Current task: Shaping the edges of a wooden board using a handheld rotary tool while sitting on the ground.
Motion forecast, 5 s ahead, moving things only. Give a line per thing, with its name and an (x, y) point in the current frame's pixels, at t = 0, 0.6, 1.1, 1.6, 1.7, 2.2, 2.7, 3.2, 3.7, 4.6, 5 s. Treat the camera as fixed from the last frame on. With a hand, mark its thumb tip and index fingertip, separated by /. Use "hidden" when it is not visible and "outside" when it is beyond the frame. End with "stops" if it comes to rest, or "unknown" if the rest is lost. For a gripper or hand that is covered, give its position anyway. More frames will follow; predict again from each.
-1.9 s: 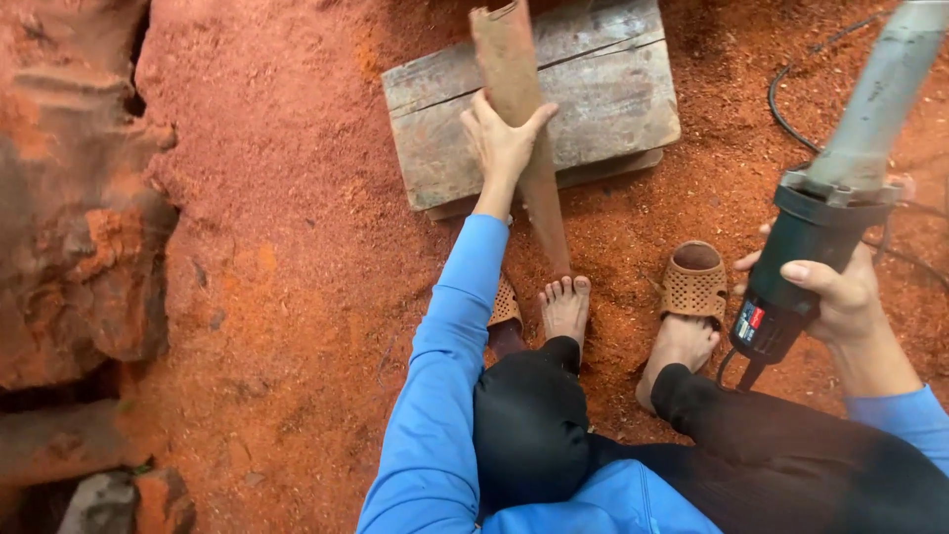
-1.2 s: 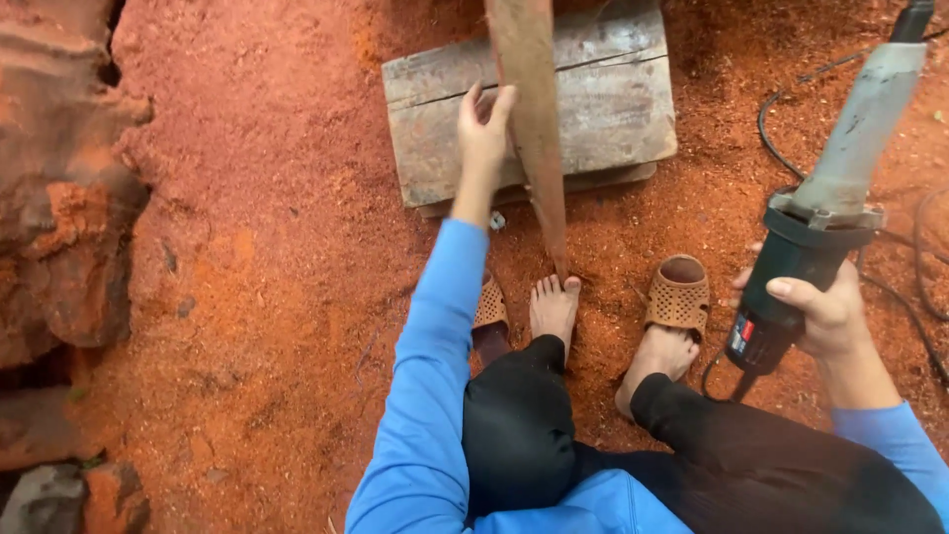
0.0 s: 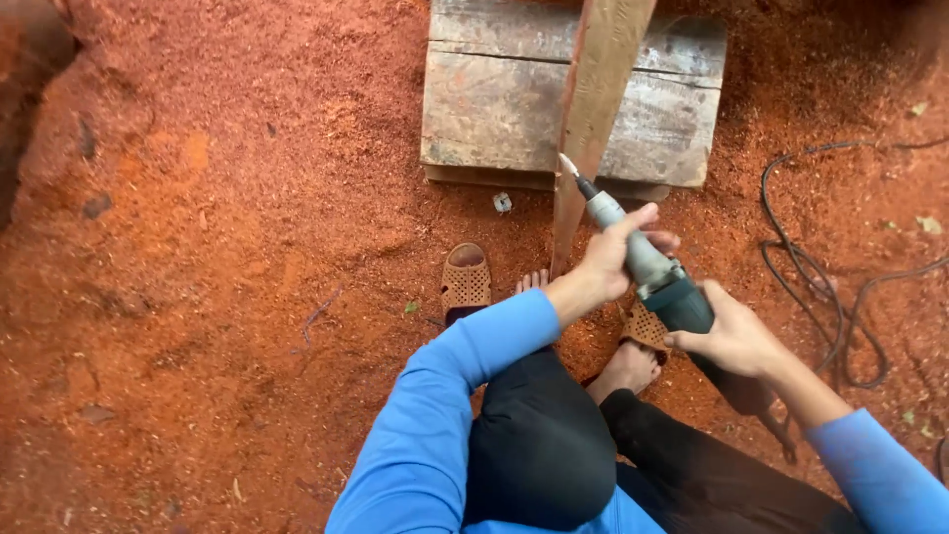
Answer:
green and grey rotary tool: (666, 286) (667, 270) (659, 266) (667, 259) (668, 261) (670, 260) (673, 266) (673, 271) (673, 278) (671, 283) (672, 273)
left hand: (649, 212)/(654, 220) (633, 204)/(641, 205) (632, 189)/(625, 185) (627, 194)/(639, 192) (627, 196)/(638, 193) (626, 197)/(636, 196) (628, 206)/(637, 205) (629, 213)/(635, 212) (628, 223)/(634, 223) (626, 231)/(630, 234) (627, 217)/(633, 217)
right hand: (673, 344)/(686, 297) (678, 318)/(679, 238) (697, 371)/(711, 262) (720, 350)/(717, 263) (727, 348)/(719, 260) (732, 346)/(720, 260) (740, 351)/(725, 266) (745, 353)/(725, 269) (747, 358)/(725, 276) (748, 360)/(722, 283) (749, 361)/(725, 273)

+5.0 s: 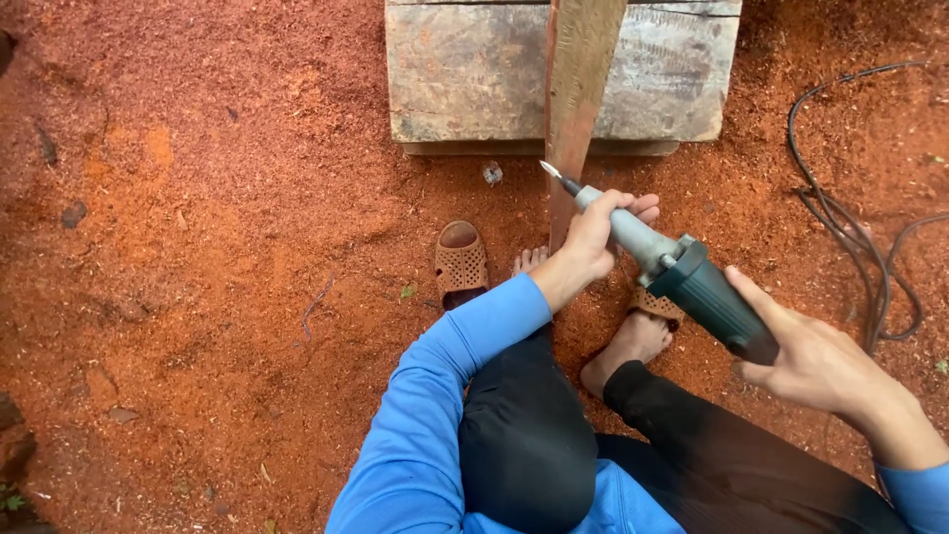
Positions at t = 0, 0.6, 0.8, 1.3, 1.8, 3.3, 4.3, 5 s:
green and grey rotary tool: (676, 267) (677, 269) (678, 271) (676, 273) (675, 274) (694, 246) (689, 249) (696, 231)
left hand: (625, 201)/(633, 196) (625, 206)/(631, 203) (626, 208)/(631, 205) (624, 210)/(629, 211) (624, 214)/(628, 213) (635, 189)/(640, 195) (629, 194)/(634, 199) (638, 173)/(642, 174)
right hand: (757, 372)/(738, 269) (760, 371)/(735, 270) (763, 372)/(736, 271) (765, 374)/(731, 273) (765, 372)/(731, 274) (798, 331)/(753, 239) (784, 332)/(745, 242) (791, 321)/(756, 225)

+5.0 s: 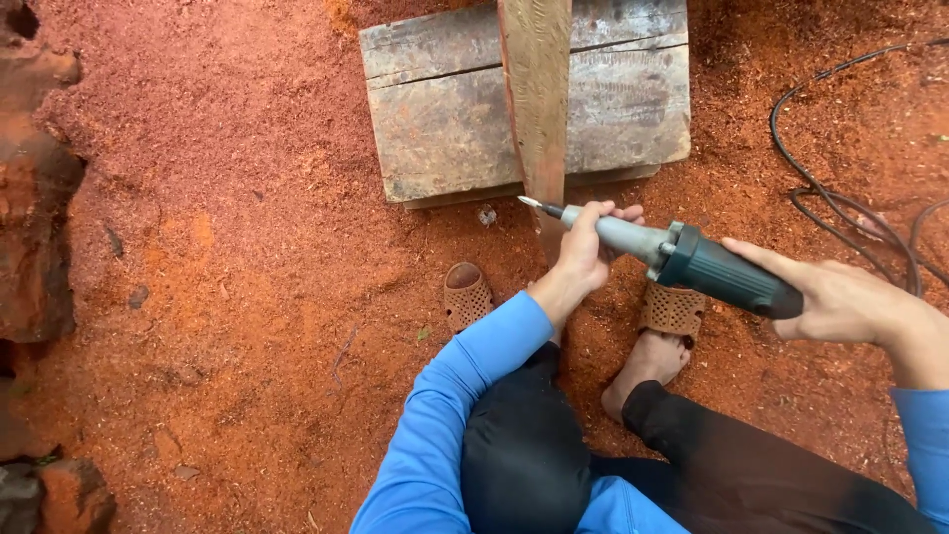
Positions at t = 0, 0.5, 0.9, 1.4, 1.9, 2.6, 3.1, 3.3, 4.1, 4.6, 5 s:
green and grey rotary tool: (676, 254) (676, 264) (675, 257) (669, 224) (753, 240) (880, 253) (863, 248) (847, 254) (818, 254) (755, 230) (662, 239)
tapered wooden board: (538, 113) (538, 113) (538, 113) (538, 113) (553, 113) (549, 121) (554, 121) (550, 127) (558, 127) (553, 141) (545, 167)
left hand: (608, 208)/(613, 209) (609, 218)/(613, 223) (612, 212)/(614, 213) (603, 164)/(610, 169) (561, 132)/(563, 98) (570, 145)/(532, 126) (554, 147)/(547, 106) (568, 156)/(533, 113) (580, 139)/(524, 120) (535, 152)/(491, 131) (652, 134)/(641, 129)
right hand: (795, 331)/(737, 240) (796, 338)/(733, 248) (793, 336)/(734, 243) (779, 316)/(735, 213) (761, 385)/(714, 328) (824, 402)/(774, 342) (813, 396)/(775, 332) (807, 397)/(769, 337) (787, 391)/(769, 330) (738, 359)/(742, 297) (680, 359)/(702, 256)

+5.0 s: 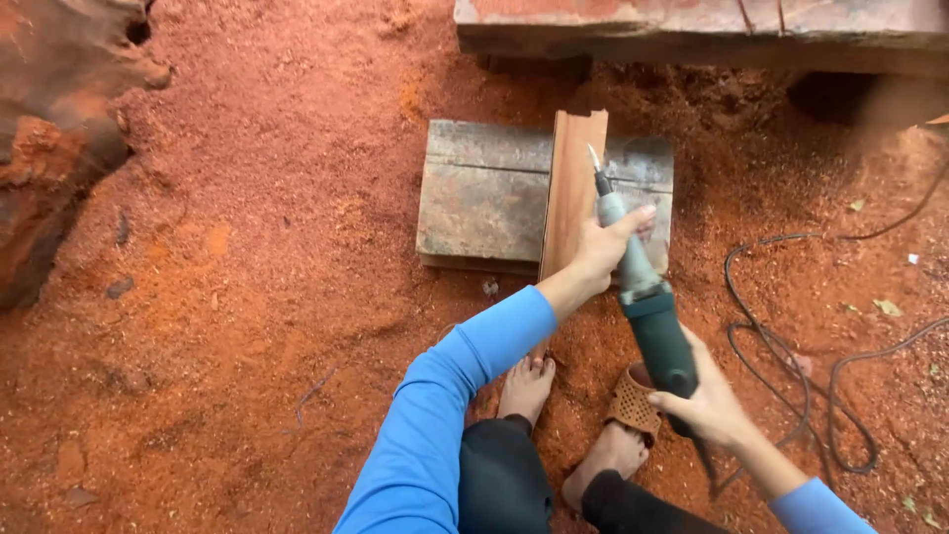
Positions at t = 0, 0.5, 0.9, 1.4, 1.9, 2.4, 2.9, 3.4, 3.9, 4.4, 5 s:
green and grey rotary tool: (645, 297) (599, 262) (602, 256) (603, 257) (607, 258) (608, 258) (610, 260) (612, 260) (627, 256) (646, 245) (643, 240)
left hand: (649, 213)/(638, 215) (613, 182)/(606, 185) (612, 177)/(608, 180) (610, 179)/(610, 181) (613, 179)/(614, 181) (611, 182)/(610, 181) (614, 183)/(613, 184) (615, 182)/(616, 183) (619, 187)/(604, 190) (623, 169)/(626, 180) (617, 170)/(619, 176)
right hand: (652, 402)/(672, 324) (585, 348)/(631, 274) (587, 345)/(631, 269) (592, 346)/(632, 269) (595, 345)/(635, 268) (599, 347)/(638, 267) (602, 349)/(639, 269) (608, 349)/(644, 268) (643, 352)/(664, 258) (684, 341)/(694, 249) (686, 337)/(687, 242)

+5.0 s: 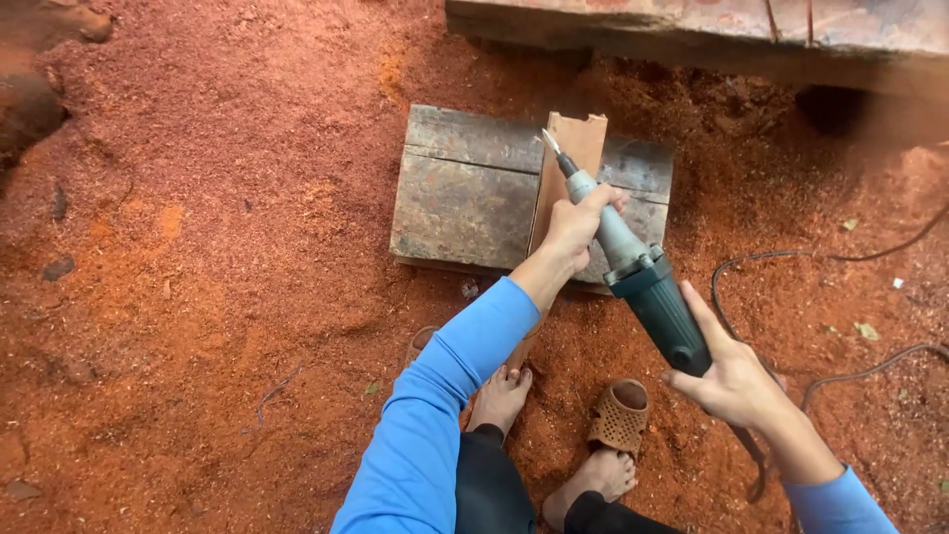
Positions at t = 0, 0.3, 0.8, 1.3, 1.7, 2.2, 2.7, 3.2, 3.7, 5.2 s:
green and grey rotary tool: (639, 273) (636, 280) (635, 292) (632, 296) (633, 296) (640, 310) (652, 272) (666, 205) (671, 206) (681, 228)
left hand: (617, 195)/(619, 200) (610, 203)/(617, 204) (610, 216)/(614, 223) (605, 223)/(607, 229) (605, 225)/(610, 233) (613, 235)/(616, 244) (652, 208)/(654, 201) (648, 154)/(640, 157) (659, 162)/(646, 162) (663, 184)/(648, 188)
right hand: (677, 380)/(685, 279) (679, 389)/(684, 287) (677, 399)/(684, 299) (680, 402)/(679, 301) (687, 401)/(683, 300) (683, 414)/(692, 309) (699, 388)/(715, 284) (733, 314)/(723, 201) (739, 318)/(725, 198) (757, 333)/(742, 218)

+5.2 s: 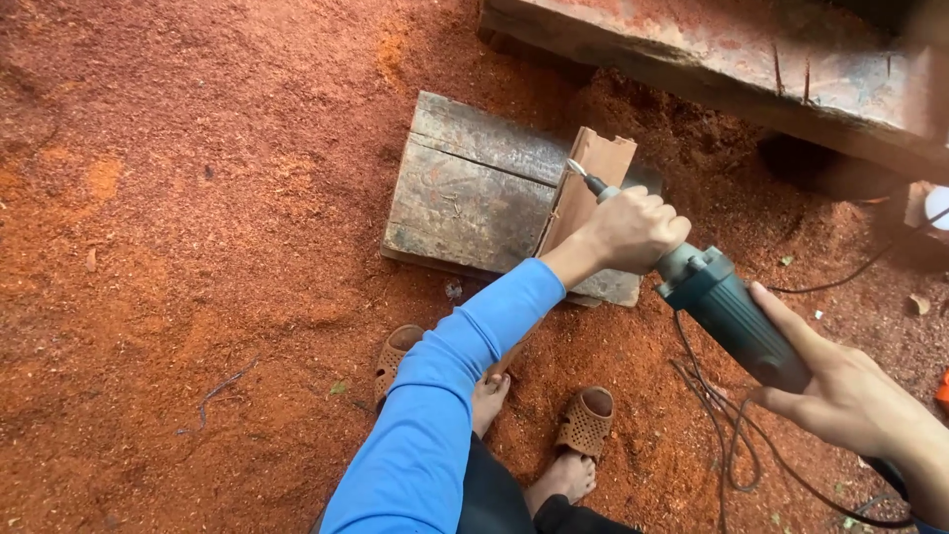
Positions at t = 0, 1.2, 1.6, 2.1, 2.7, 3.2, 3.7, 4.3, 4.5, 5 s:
green and grey rotary tool: (695, 279) (682, 298) (673, 316) (666, 328) (663, 338) (651, 348) (644, 361) (632, 370) (630, 372) (625, 383)
left hand: (679, 232)/(664, 234) (658, 251)/(644, 256) (643, 276)/(633, 276) (633, 290)/(627, 289) (631, 300)/(623, 301) (617, 313)/(611, 313) (609, 332)/(605, 328) (597, 345)/(596, 339) (594, 349)/(593, 344) (587, 360)/(589, 353)
right hand: (763, 390)/(756, 280) (767, 408)/(742, 300) (755, 426)/(729, 315) (751, 435)/(723, 330) (738, 440)/(717, 338) (737, 447)/(702, 345) (730, 457)/(692, 363) (716, 458)/(680, 369) (713, 458)/(673, 370) (708, 471)/(668, 381)

